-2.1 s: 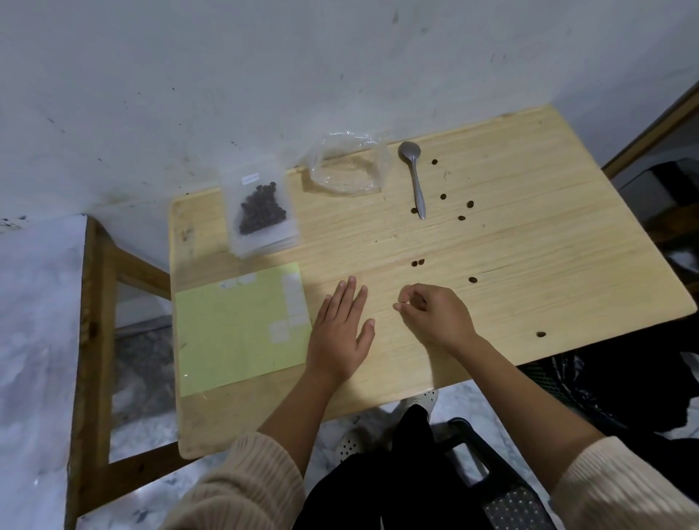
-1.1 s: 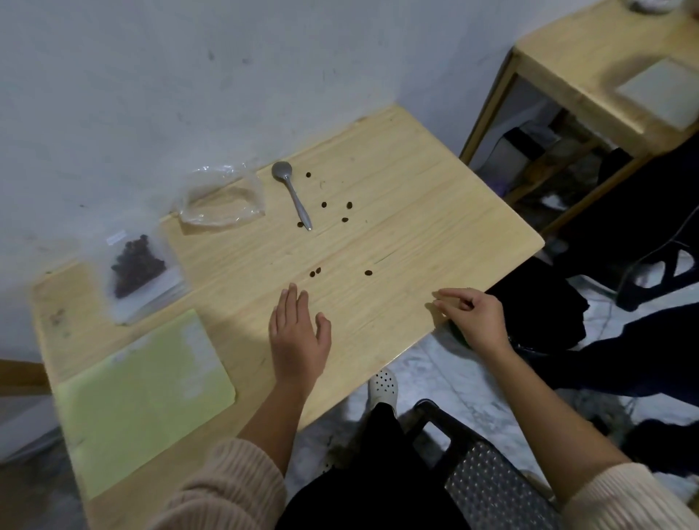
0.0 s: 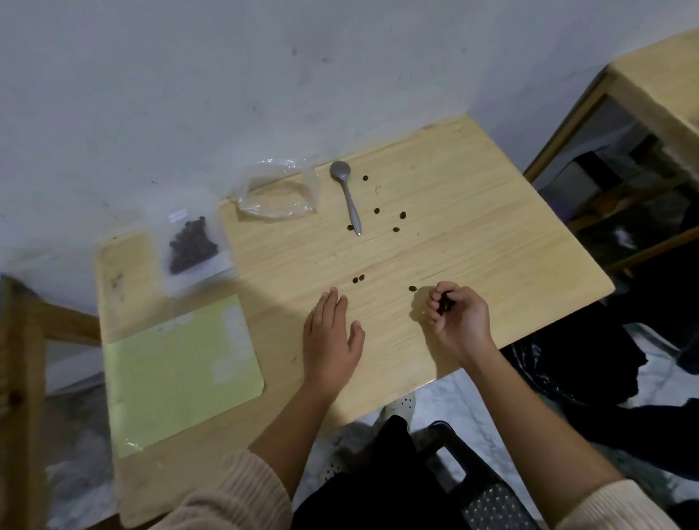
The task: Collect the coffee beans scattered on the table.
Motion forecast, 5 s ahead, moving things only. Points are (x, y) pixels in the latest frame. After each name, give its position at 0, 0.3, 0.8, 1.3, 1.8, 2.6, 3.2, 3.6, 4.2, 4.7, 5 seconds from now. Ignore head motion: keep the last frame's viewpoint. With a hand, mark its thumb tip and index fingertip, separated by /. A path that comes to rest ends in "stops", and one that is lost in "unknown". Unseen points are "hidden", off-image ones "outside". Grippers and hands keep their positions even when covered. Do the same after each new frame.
handful of coffee beans: (444, 303) (451, 284) (437, 288) (399, 284) (389, 267) (396, 264) (380, 266) (372, 262) (366, 240) (362, 222) (361, 226)
left hand: (353, 322)/(344, 305) (335, 309)/(330, 293) (342, 307)/(327, 279) stops
right hand: (442, 299)/(443, 294) (424, 272)/(437, 299) (408, 292)/(407, 288) (391, 275)/(395, 278) (360, 275)/(366, 275) (385, 258)/(391, 259) (344, 277)/(352, 271) (354, 259)/(360, 272) (357, 217)/(348, 232) (343, 229)/(343, 228) (346, 232)/(345, 237)

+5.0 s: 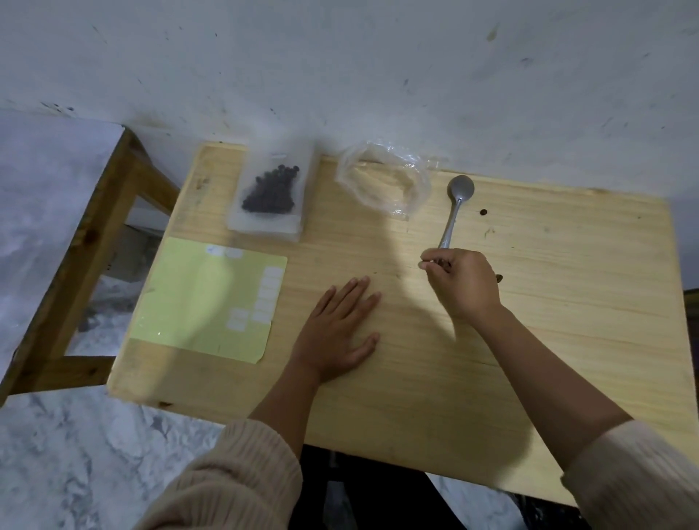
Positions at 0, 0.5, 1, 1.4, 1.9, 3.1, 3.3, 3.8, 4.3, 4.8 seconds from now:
handful of coffee beans: (444, 264) (477, 288) (490, 290) (500, 292) (511, 294) (539, 286) (528, 282) (525, 279) hidden hidden
left hand: (376, 332)/(375, 290) (376, 323)/(375, 292) (403, 291)/(387, 267) (405, 290)/(388, 265) (404, 290)/(388, 266) (407, 291)/(390, 256) stops
right hand: (424, 262)/(420, 265) (470, 274)/(472, 278) (511, 265)/(486, 277) (508, 265)/(494, 273) (475, 287)/(480, 286) (498, 277)/(508, 269) (497, 276)/(501, 281) (516, 260)/(523, 270) (499, 238)/(487, 259) (460, 260)/(483, 269)

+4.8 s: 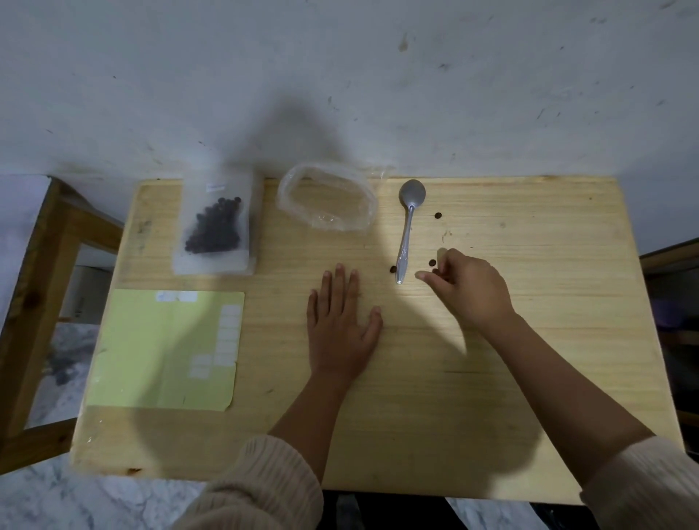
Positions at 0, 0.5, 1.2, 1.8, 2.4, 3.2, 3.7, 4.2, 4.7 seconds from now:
handful of coffee beans: hidden hidden (488, 294) (475, 293) (463, 291) (464, 268) (462, 266) (436, 300) (424, 271)
dark coffee bean: (436, 272) (457, 295) (457, 295) hidden hidden hidden hidden hidden hidden
right hand: (420, 270)/(445, 275) (466, 253)/(461, 275) (465, 271)/(484, 307) (472, 281)/(471, 309) (456, 266)/(437, 270) (427, 265)/(432, 257) (445, 255)/(443, 265) (425, 267)/(427, 290) (392, 266)/(392, 262)

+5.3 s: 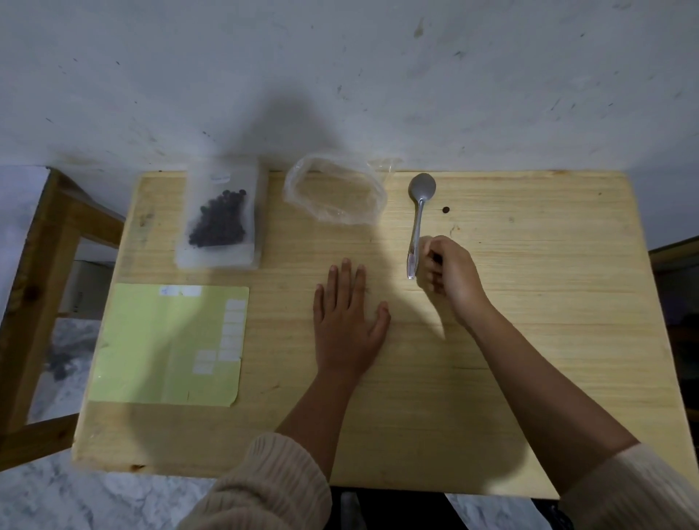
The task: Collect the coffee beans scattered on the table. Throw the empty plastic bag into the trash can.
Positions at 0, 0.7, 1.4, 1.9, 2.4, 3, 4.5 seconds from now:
empty clear plastic bag: (335, 189) (335, 189) (335, 189) (335, 189) (335, 189) (419, 176) (647, 476)
handful of coffee beans: (436, 259) (480, 216) (479, 241) (478, 262) hidden hidden hidden
left hand: (380, 304)/(357, 267) (381, 305)/(356, 267) (381, 305)/(356, 267) (374, 297)/(360, 276) (321, 173)/(324, 135) (394, 143)/(404, 120) (666, 474)/(654, 450)
right hand: (432, 251)/(424, 256) (447, 205)/(448, 205) (466, 207)/(461, 216) (471, 234)/(465, 253) (523, 226)/(491, 221) (643, 259)/(596, 259) (689, 512)/(673, 501)

